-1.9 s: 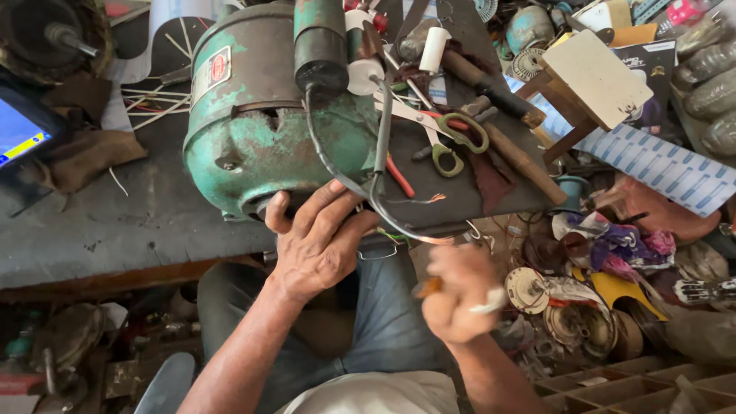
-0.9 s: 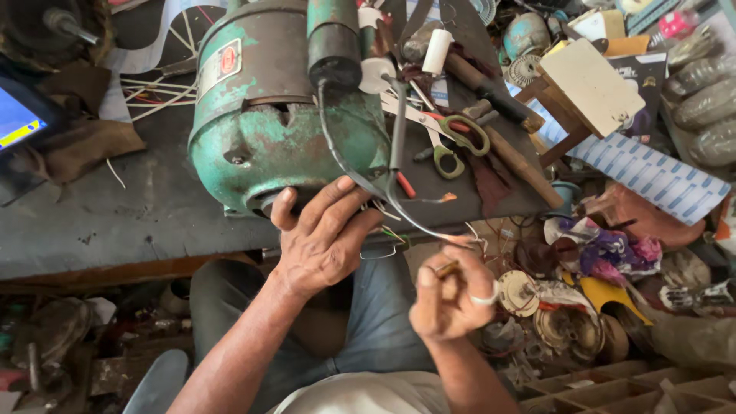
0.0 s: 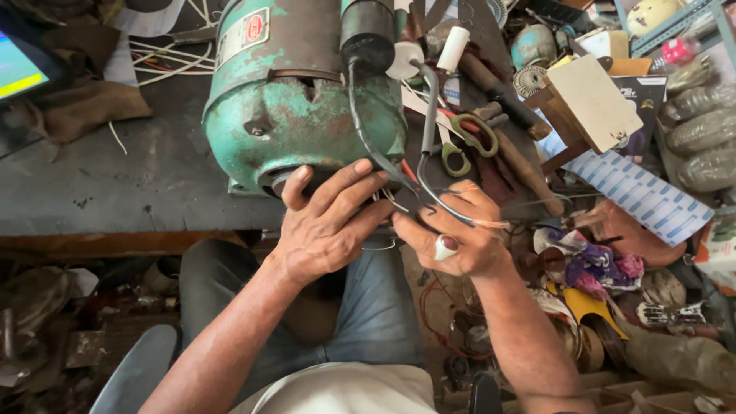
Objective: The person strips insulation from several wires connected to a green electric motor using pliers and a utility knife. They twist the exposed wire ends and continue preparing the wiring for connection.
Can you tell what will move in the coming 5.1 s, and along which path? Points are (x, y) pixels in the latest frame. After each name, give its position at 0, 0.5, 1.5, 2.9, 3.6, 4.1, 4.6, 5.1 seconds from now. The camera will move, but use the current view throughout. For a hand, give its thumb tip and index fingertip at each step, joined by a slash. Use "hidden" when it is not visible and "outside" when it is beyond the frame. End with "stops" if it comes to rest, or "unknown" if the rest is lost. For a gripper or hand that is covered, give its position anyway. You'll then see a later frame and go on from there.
yellow-handled blade knife: (489, 209) (498, 197) (403, 292) (400, 232) (508, 266) (512, 238) (443, 272) (402, 233)
left hand: (365, 216)/(388, 204) (362, 220)/(385, 203) (383, 215)/(390, 200) (383, 218)/(386, 205) (376, 213)/(385, 204) (373, 215)/(382, 205) (373, 214)/(380, 206) (364, 214)/(377, 206)
right hand: (411, 228)/(404, 225) (409, 220)/(393, 224) (424, 235)/(417, 230) (401, 248)/(407, 224) (413, 264)/(418, 258) (419, 257)/(415, 251) (435, 269)/(435, 258) (401, 234)/(417, 223)

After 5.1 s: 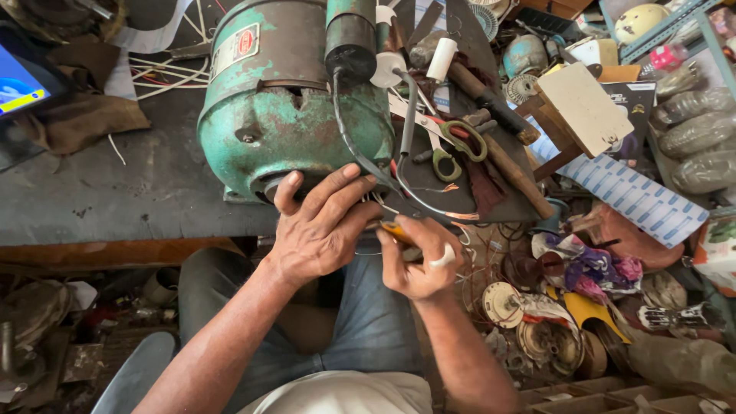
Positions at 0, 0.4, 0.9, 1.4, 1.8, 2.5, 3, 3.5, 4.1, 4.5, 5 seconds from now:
yellow-handled blade knife: (398, 232) (485, 202) (489, 200) (430, 252) (395, 292) (420, 256) (398, 236) (476, 209) (402, 236) (416, 235) hidden
left hand: (361, 214)/(374, 206) (362, 218)/(375, 202) (362, 216)/(375, 203) (380, 215)/(380, 206) (381, 219)/(384, 205) (372, 214)/(377, 208) (360, 213)/(378, 206) (360, 215)/(374, 208) (360, 214)/(372, 206) (360, 213)/(370, 208) (368, 225)/(370, 210)
right hand: (396, 234)/(412, 222) (402, 223)/(395, 227) (403, 222)/(393, 226) (427, 261)/(425, 237) (416, 238)/(405, 220) (415, 265)/(424, 238) (387, 244)/(399, 224) (402, 241)/(395, 233) (393, 229)/(409, 219) (409, 227)/(422, 223) (438, 305)/(460, 296)

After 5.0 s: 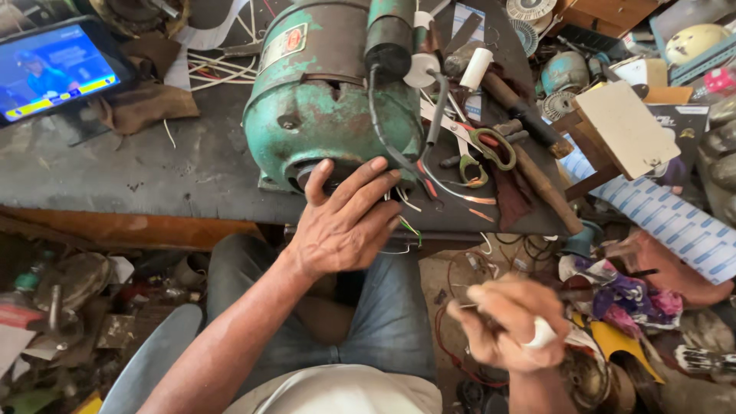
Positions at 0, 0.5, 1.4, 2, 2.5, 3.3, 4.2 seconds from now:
yellow-handled blade knife: hidden hidden (530, 318) (488, 272) (512, 274) (509, 300) (515, 294)
left hand: (389, 221)/(391, 206) (370, 207)/(374, 203) (227, 285)/(320, 310) (413, 365)/(423, 387) (291, 399)/(335, 408) (374, 393)/(353, 357) (393, 219)/(379, 218)
right hand: (453, 303)/(475, 294) (535, 332)/(549, 308) (511, 328)/(526, 309) (503, 247)/(528, 244) (524, 255)/(545, 257) (510, 279)/(529, 282) (509, 283)/(529, 280)

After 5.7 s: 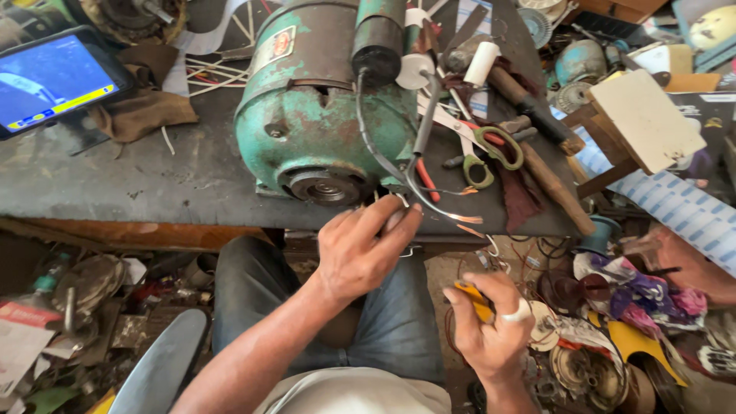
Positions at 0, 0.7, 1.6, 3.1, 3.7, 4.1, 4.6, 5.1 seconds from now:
yellow-handled blade knife: (478, 304) (459, 239) (457, 212) (413, 286) (421, 233) (438, 248) (431, 260) (510, 223)
left hand: (394, 223)/(411, 206) (383, 207)/(395, 196) (379, 185)/(394, 177) (393, 187)/(395, 183) (387, 185)/(392, 180) (383, 188)/(389, 181) (379, 188)/(387, 182) (377, 188)/(386, 181)
right hand: (454, 287)/(475, 277) (405, 211)/(421, 193) (433, 203)/(446, 189) (414, 249)/(426, 215) (419, 245)/(439, 212) (418, 251)/(440, 223) (423, 248)/(429, 225) (415, 243)/(415, 226)

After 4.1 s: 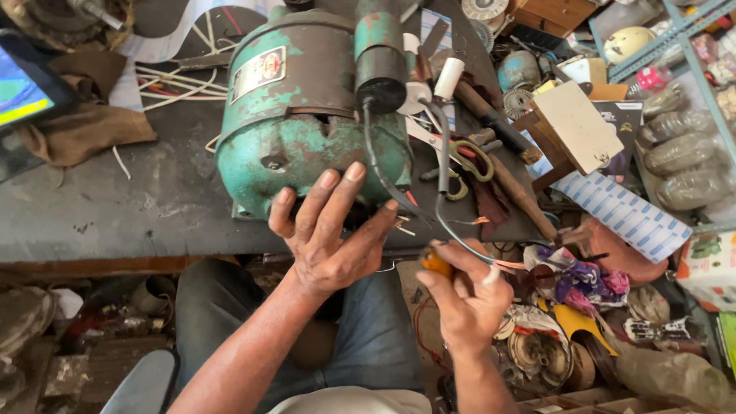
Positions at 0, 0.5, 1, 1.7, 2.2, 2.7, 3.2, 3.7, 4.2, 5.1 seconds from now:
yellow-handled blade knife: (437, 265) (438, 280) (517, 243) (441, 244) (439, 233) (426, 255) (413, 277) (400, 299) (433, 308) (438, 300)
right hand: (417, 268)/(436, 239) (425, 267)/(435, 247) (420, 265)/(426, 251) (432, 233)/(439, 214) (425, 228)/(440, 214) (436, 221)/(442, 217) (454, 245)/(470, 228) (424, 254)/(419, 223) (461, 259)/(463, 231) (454, 258)/(457, 236)

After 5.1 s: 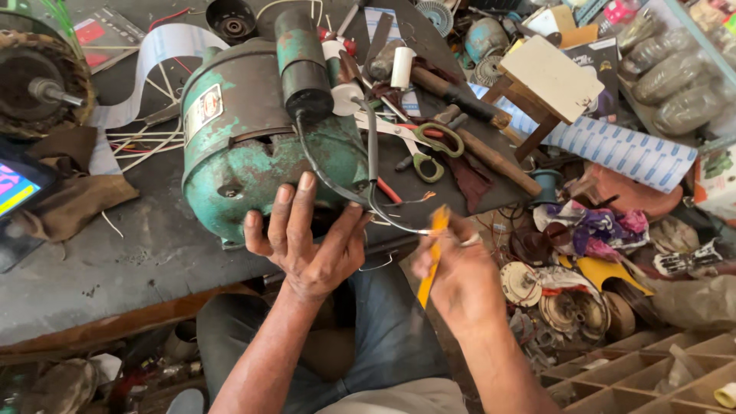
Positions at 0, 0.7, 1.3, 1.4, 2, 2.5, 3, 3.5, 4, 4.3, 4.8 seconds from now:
yellow-handled blade knife: (427, 283) (384, 239) (450, 199) (459, 191) (427, 245) (452, 201) (479, 155) (411, 293) (417, 294) (387, 295) (389, 230)
right hand: (431, 239)/(432, 217) (380, 254)/(392, 215) (393, 236)/(384, 218) (393, 239)/(382, 228) (414, 230)/(415, 222) (400, 219)/(404, 210) (394, 214)/(406, 216) (412, 265)/(406, 237) (436, 240)/(432, 232) (396, 247)/(397, 228) (388, 248)/(394, 217)

